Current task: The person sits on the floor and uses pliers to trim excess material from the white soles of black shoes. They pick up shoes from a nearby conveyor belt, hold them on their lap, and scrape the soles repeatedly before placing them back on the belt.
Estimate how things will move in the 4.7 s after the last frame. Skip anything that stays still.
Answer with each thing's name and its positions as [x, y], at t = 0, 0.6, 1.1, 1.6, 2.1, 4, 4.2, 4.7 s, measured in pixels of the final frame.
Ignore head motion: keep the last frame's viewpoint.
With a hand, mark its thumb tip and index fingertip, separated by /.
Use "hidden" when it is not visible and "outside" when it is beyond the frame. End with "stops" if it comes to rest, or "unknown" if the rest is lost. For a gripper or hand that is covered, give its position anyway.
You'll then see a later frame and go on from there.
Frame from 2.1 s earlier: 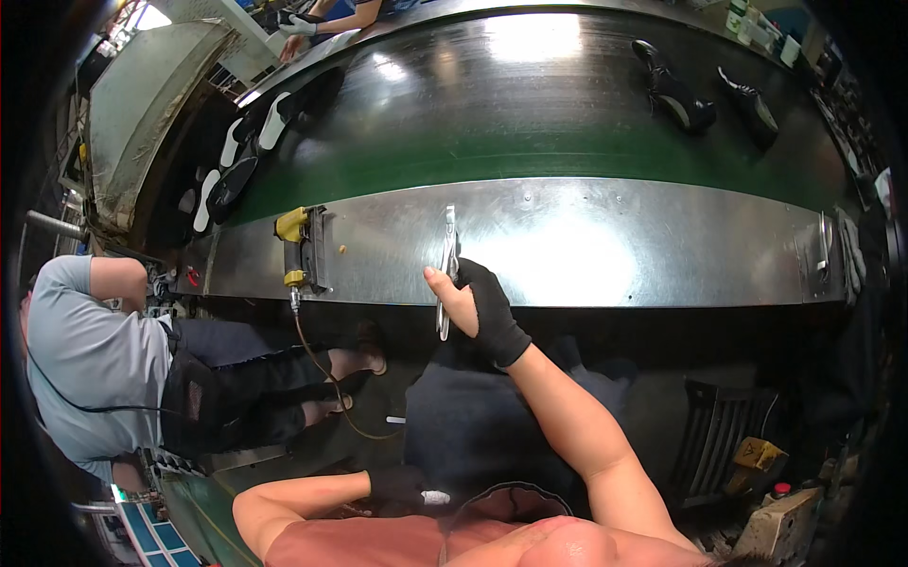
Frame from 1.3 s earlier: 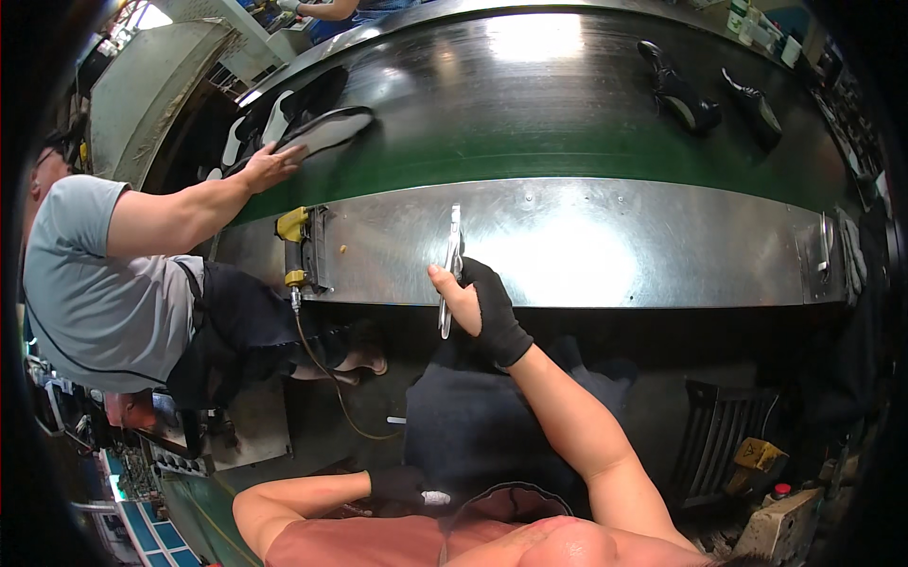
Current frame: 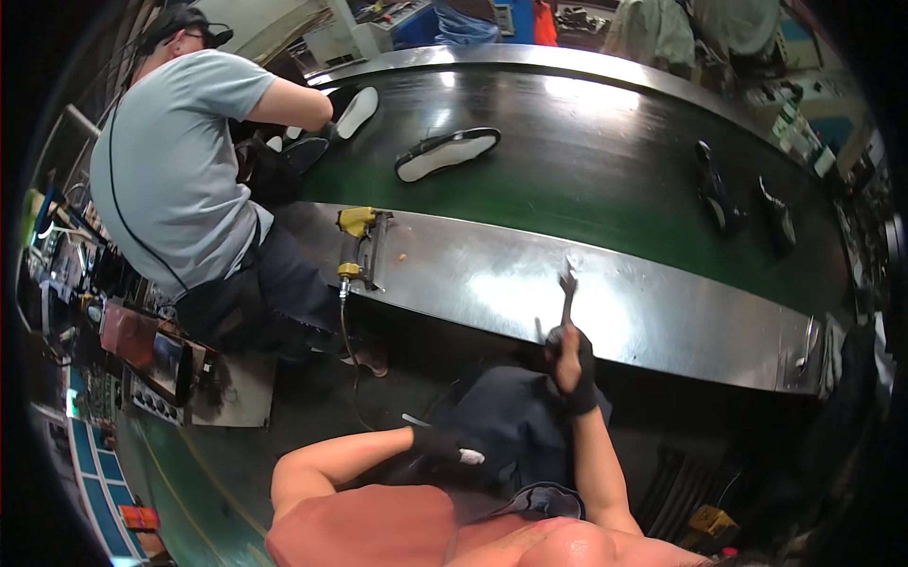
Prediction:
metal lasting pliers: [566, 301] [591, 445] [587, 442] [573, 428] [590, 452] [544, 409] [540, 405] [521, 543]
black shoe with white sole: [447, 153] [447, 153] [466, 150] [464, 150] [476, 389] [515, 409] [513, 411] [480, 464]
left hand: [477, 463]/[476, 462] [511, 252]/[514, 251] [451, 181]/[419, 174] [471, 182]/[450, 169] [473, 391]/[486, 338] [529, 347]/[551, 362] [530, 347]/[553, 363] [478, 443]/[519, 459]
right hand: [567, 327]/[551, 341] [582, 457]/[579, 461] [573, 457]/[577, 455] [571, 443]/[571, 434] [582, 469]/[575, 478] [553, 416]/[518, 423] [542, 426]/[528, 445] [519, 537]/[534, 524]

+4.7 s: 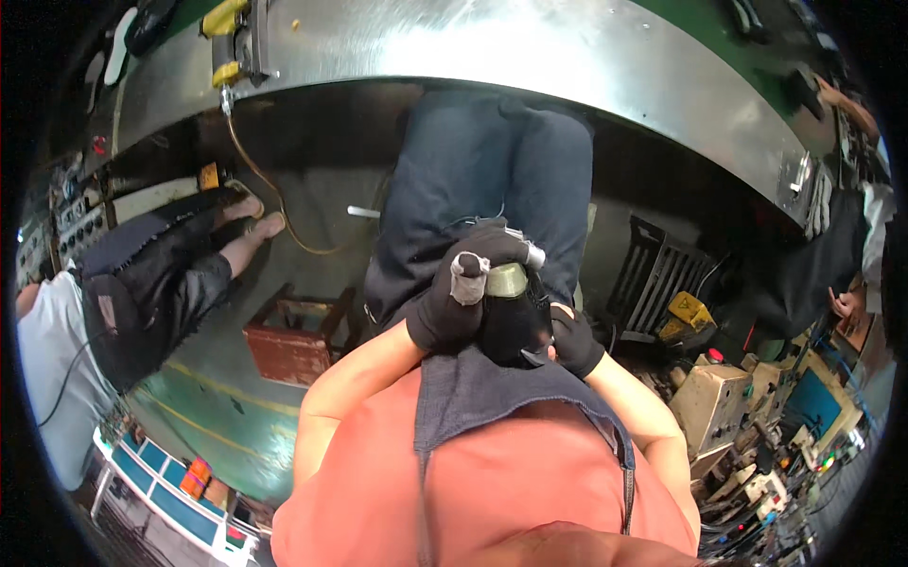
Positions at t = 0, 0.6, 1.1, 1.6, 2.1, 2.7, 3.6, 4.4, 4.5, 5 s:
metal lasting pliers: [536, 354] [537, 346] [544, 170] [548, 215] [551, 217] [536, 232] [554, 269] [515, 228] [515, 223] [531, 214]
black shoe with white sole: [511, 305] [506, 280] [510, 199] [537, 188] [528, 178] [532, 197] [507, 222] [511, 185] [506, 182] [495, 175]
left hand: [480, 254]/[532, 260] [461, 216]/[504, 204] [500, 182]/[476, 147] [526, 225]/[493, 176] [508, 179]/[481, 144] [519, 260]/[479, 200] [459, 293]/[446, 223] [507, 248]/[470, 189] [501, 244]/[466, 186] [479, 209]/[453, 175]
right hand: [533, 348]/[543, 327] [533, 342]/[545, 319] [558, 182]/[543, 215] [564, 233]/[587, 232] [567, 222]/[586, 231] [553, 261]/[572, 252] [562, 295]/[568, 297] [534, 246]/[565, 233] [534, 240]/[563, 221] [559, 220]/[580, 221]

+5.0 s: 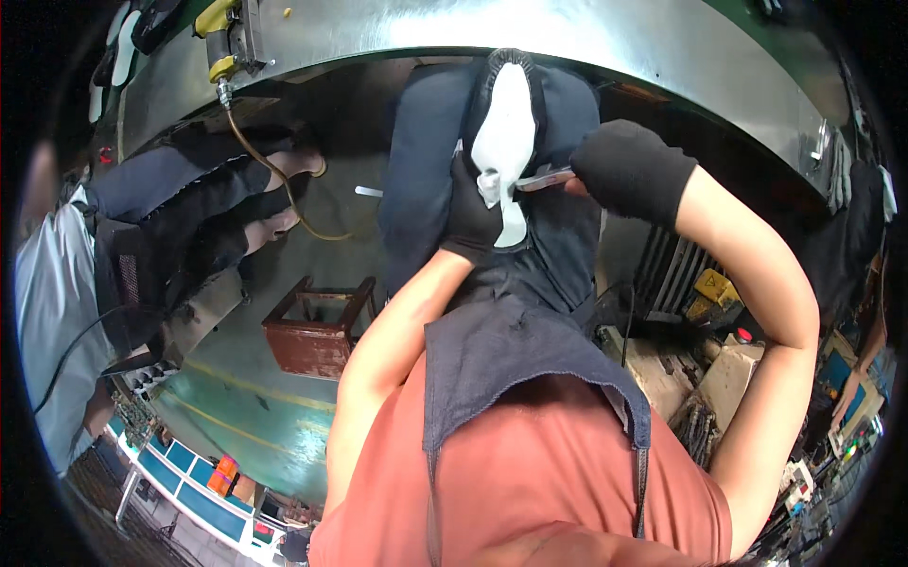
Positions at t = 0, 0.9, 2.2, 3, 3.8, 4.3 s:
metal lasting pliers: [543, 180] [546, 191] [537, 154] [506, 183] [588, 207] [576, 194]
black shoe with white sole: [505, 146] [536, 161] [533, 164] [532, 164] outside hidden
left hand: [491, 182]/[461, 149] [507, 149]/[529, 162] [536, 181]/[526, 135] [533, 213]/[529, 177] outside outside
right hand: [574, 184]/[597, 185] [563, 215]/[587, 220] [561, 184]/[576, 187] [544, 210]/[562, 209] [593, 224]/[561, 236] [583, 206]/[557, 229]

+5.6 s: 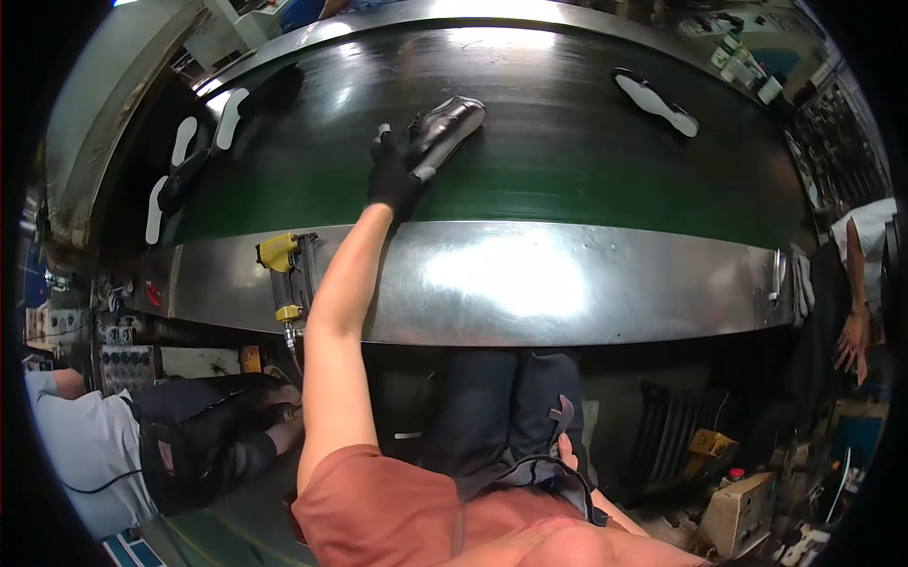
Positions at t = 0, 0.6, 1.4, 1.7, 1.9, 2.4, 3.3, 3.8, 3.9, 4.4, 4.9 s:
metal lasting pliers: [562, 422] [564, 416] [566, 405] [561, 421] [541, 457] [533, 453] [528, 428] [518, 411] [516, 416] [512, 419] [541, 538]
black shoe with white sole: [444, 135] [480, 279] [507, 465] [509, 464] [501, 459] [508, 477] [511, 466] [510, 450] [510, 459] [508, 459] [506, 508]
left hand: [428, 165]/[392, 131] [451, 337]/[479, 321] [515, 447]/[506, 387] [518, 440]/[518, 399] [500, 390]/[506, 379] [503, 408]/[524, 405] [503, 386]/[531, 389] [505, 374]/[526, 379] [506, 386]/[526, 389] [500, 386]/[526, 396] [473, 463]/[502, 444]
right hand: [570, 434]/[550, 454] [572, 425]/[544, 442] [566, 427]/[550, 424] [559, 448]/[545, 446] [549, 480]/[537, 479] [551, 459]/[532, 478] [538, 446]/[522, 445] [513, 436]/[508, 442] [519, 449]/[511, 451] [510, 447]/[504, 451] [546, 539]/[544, 512]

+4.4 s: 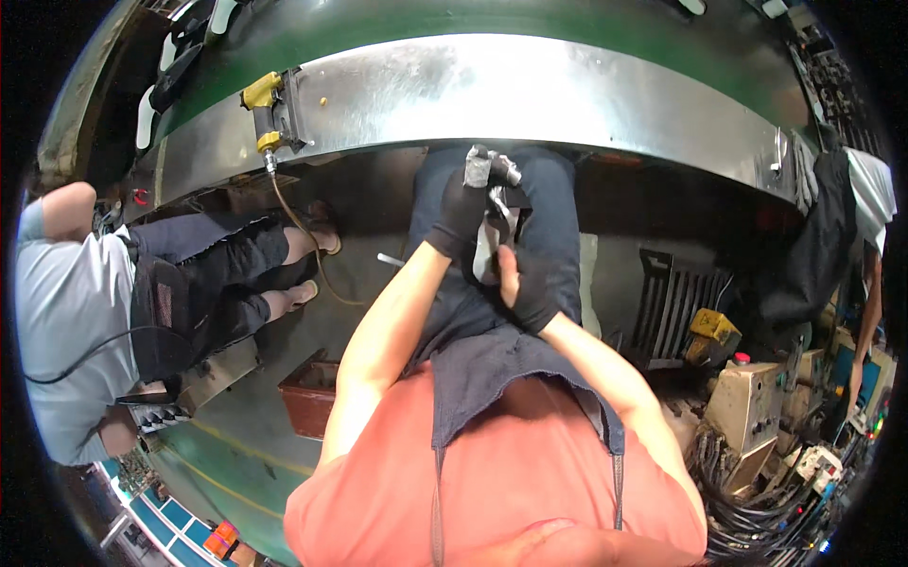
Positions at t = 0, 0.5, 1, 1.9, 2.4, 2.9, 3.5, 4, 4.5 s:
metal lasting pliers: [502, 224] [542, 383] [544, 364] [523, 228] [532, 228] [515, 275] [481, 326] [524, 310] [554, 279]
black shoe with white sole: [495, 230] [506, 321] [507, 304] [510, 229] [505, 233] [508, 236] [511, 235] [484, 270] [521, 244]
left hand: [483, 155]/[513, 181] [460, 269]/[493, 256] [461, 238]/[496, 232] [514, 253]/[472, 216] [485, 207]/[473, 187] [507, 301]/[470, 253] [510, 288]/[495, 257] [447, 314]/[435, 257] [507, 282]/[484, 242]
right hand: [501, 254]/[496, 267] [548, 384]/[545, 350] [538, 349]/[524, 324] [537, 242]/[562, 237] [547, 244]/[571, 245] [527, 287]/[542, 290] [513, 332]/[527, 321] [543, 327]/[555, 322] [567, 301]/[575, 315]

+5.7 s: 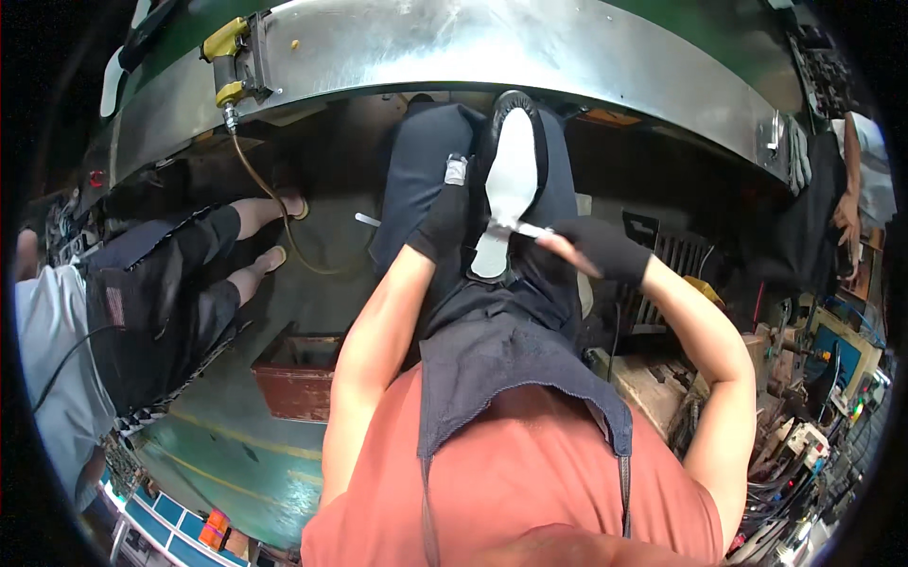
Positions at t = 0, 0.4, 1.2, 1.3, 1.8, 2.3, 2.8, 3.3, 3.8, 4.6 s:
metal lasting pliers: [522, 228] [518, 220] [552, 218] [543, 225] [496, 271] [566, 231] [558, 235] [567, 223] [555, 231] [574, 225]
black shoe with white sole: [506, 184] [509, 192] [510, 188] [508, 185] [515, 185] [508, 200] outside outside stops
black shoe with white sole: hidden hidden hidden hidden hidden hidden outside outside outside [515, 195]
left hand: [460, 162]/[495, 162] [477, 177]/[493, 185] [503, 188]/[487, 161] [511, 187]/[493, 155] [521, 243]/[484, 166] [523, 245]/[471, 160] outside outside outside [501, 168]/[504, 122]
right hand: [541, 243]/[557, 248] [542, 243]/[559, 241] [574, 242]/[587, 240] [566, 256]/[588, 246] [524, 273]/[545, 252] [568, 249]/[559, 274] [565, 243]/[551, 271] [573, 228]/[562, 257] [560, 241]/[554, 268] [584, 236]/[547, 263]

